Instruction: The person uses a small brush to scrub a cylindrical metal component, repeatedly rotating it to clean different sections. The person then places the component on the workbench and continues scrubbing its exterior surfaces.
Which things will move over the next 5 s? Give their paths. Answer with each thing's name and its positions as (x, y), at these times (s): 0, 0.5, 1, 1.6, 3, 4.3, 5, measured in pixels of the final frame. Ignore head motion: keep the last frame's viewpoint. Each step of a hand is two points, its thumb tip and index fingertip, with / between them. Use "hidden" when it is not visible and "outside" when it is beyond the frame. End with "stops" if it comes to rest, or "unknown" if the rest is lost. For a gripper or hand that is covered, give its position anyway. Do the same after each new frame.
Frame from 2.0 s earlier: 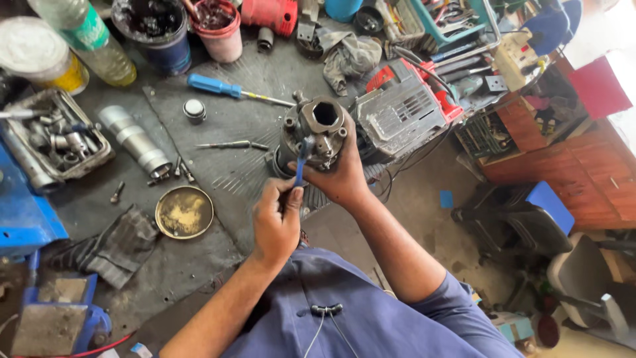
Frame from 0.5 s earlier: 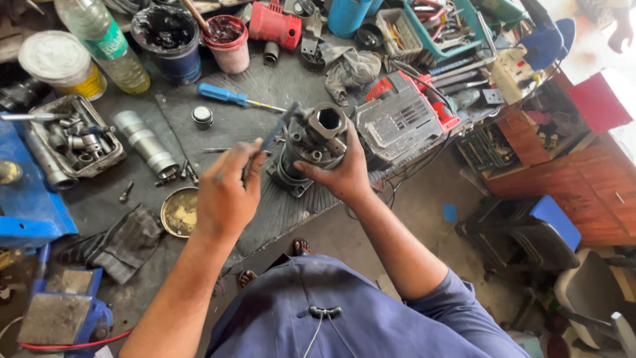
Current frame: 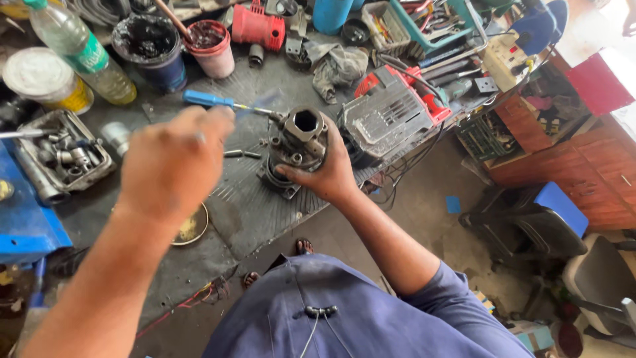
blue toothbrush: (241, 110) (252, 146) (262, 134) (239, 140) (193, 229) (184, 236) (268, 172)
cylindrical metal housing with hexagonal socket: (297, 145) (297, 143) (295, 139) (296, 142) (285, 121) (274, 115) (274, 117)
left hand: (234, 134)/(236, 121) (236, 157)/(234, 144) (248, 130)/(247, 127) (221, 141)/(215, 140) (196, 245)/(190, 235) (176, 257)/(171, 248) (271, 193)/(268, 183)
right hand: (281, 170)/(313, 114) (280, 170)/(315, 109) (280, 168)/(310, 107) (293, 173)/(311, 110) (267, 143)/(310, 95) (262, 138)/(289, 87) (270, 156)/(293, 95)

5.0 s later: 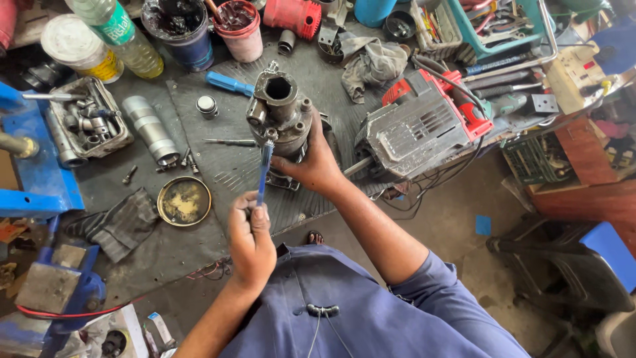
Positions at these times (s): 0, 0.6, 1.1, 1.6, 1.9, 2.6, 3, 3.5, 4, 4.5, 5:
blue toothbrush: (262, 182) (275, 128) (251, 159) (251, 151) (264, 153) (308, 132) (305, 128) (290, 147) (263, 162) (253, 99) (303, 49)
cylindrical metal housing with hexagonal socket: (281, 121) (285, 116) (287, 117) (289, 116) (287, 118) (289, 117) (283, 105) (289, 104) (290, 119) stops
left hand: (261, 205)/(261, 193) (294, 164)/(302, 165) (246, 173)/(251, 174) (246, 162)/(252, 175) (260, 165)/(262, 172) (287, 179)/(298, 141) (290, 174)/(295, 128) (272, 196)/(279, 159) (270, 200)/(260, 179) (225, 108)/(216, 113) (273, 26)/(271, 18)
right hand: (270, 162)/(304, 100) (277, 155)/(303, 100) (281, 159)/(301, 103) (285, 157)/(301, 100) (286, 158)/(301, 98) (289, 158)/(302, 99) (286, 149)/(301, 92) (288, 151)/(304, 91) (289, 158)/(303, 98) stops

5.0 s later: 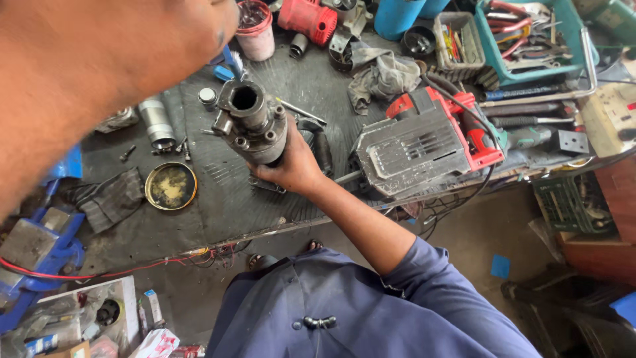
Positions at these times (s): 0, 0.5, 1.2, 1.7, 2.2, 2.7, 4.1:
blue toothbrush: (228, 57) (242, 96) (243, 88) (225, 112) (219, 106) (203, 42) (178, 149)
cylindrical metal housing with hexagonal socket: (255, 126) (258, 128) (266, 127) (262, 143) (257, 136) (264, 144) (265, 145)
left hand: (189, 30)/(189, 22) (215, 54)/(210, 49) (192, 22)/(181, 27) (204, 80)/(197, 76) (208, 70)/(200, 68) (136, 25)/(137, 21) (137, 156)/(146, 151)
right hand: (251, 165)/(273, 107) (251, 168)/(273, 110) (254, 166)/(277, 106) (241, 175)/(293, 110) (229, 165)/(281, 109) (237, 172)/(293, 110) (233, 176)/(296, 131)

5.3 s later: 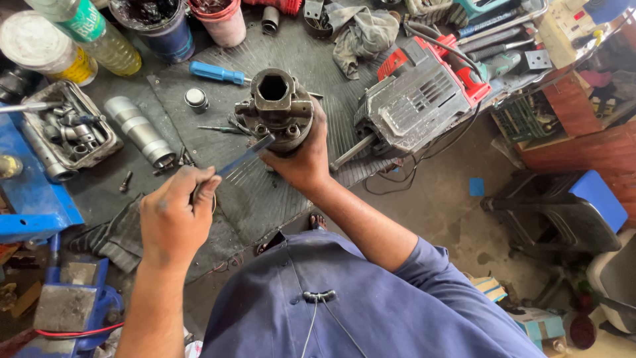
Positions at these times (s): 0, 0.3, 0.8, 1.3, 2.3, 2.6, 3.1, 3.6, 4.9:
blue toothbrush: (234, 165) (255, 158) (260, 168) (260, 149) (261, 168) (274, 166) (253, 185) (279, 148) (292, 150)
cylindrical metal housing with hexagonal socket: (279, 117) (291, 107) (274, 117) (279, 107) (278, 118) (287, 122) (277, 121) (276, 105) (271, 116)
left hand: (220, 172)/(209, 172) (239, 175)/(231, 176) (251, 187)/(246, 192) (259, 175)/(266, 183) (254, 187)/(252, 198) (264, 185)/(261, 196) (245, 203)/(239, 209) (269, 173)/(261, 179) (294, 188)/(293, 175)
right hand: (259, 149)/(305, 97) (262, 139)/(318, 95) (275, 161)/(298, 82) (264, 148)/(306, 87) (256, 155)/(306, 102) (278, 166)/(309, 98) (262, 165)/(293, 100) (278, 152)/(280, 79) (274, 163)/(280, 91)

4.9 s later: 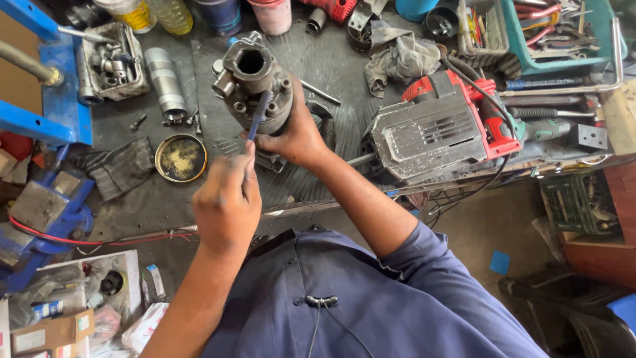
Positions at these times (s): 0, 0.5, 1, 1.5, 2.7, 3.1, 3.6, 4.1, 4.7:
blue toothbrush: (254, 126) (232, 136) (140, 174) (174, 163) (190, 124) (223, 101) (221, 130) (243, 119) (245, 120)
cylindrical metal housing with hexagonal socket: (259, 94) (259, 92) (244, 74) (232, 81) (270, 76) (278, 80) (269, 80) stops
left hand: (246, 164)/(245, 150) (225, 165)/(221, 159) (139, 190)/(137, 171) (172, 191)/(172, 166) (183, 151)/(182, 124) (217, 147)/(215, 104) (217, 171)/(212, 136) (236, 170)/(233, 129) (234, 168)/(232, 132)
right hand: (248, 140)/(276, 74) (247, 139)/(273, 73) (223, 98)/(259, 42) (209, 109)/(256, 67) (253, 116)/(283, 54) (246, 115)/(289, 68) (252, 121)/(279, 63) (247, 119)/(287, 70) (248, 120)/(283, 72)

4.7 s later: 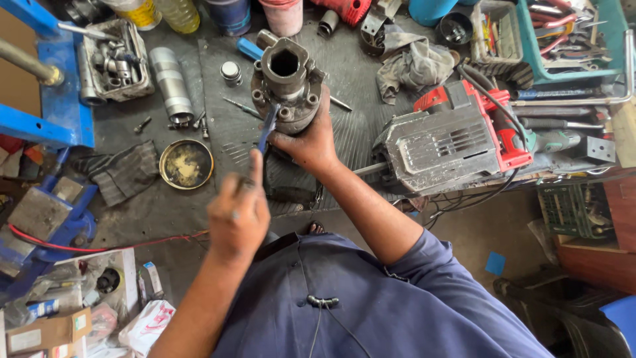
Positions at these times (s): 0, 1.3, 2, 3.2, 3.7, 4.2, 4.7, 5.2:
blue toothbrush: (265, 134) (242, 146) (261, 104) (284, 119) (285, 116) (263, 140) (238, 121) (242, 122)
left hand: (252, 183)/(253, 148) (229, 178)/(233, 144) (228, 105)/(237, 110) (272, 145)/(273, 127) (262, 169)/(277, 127) (216, 168)/(248, 141) (208, 128)/(212, 120) (207, 135)/(221, 115)

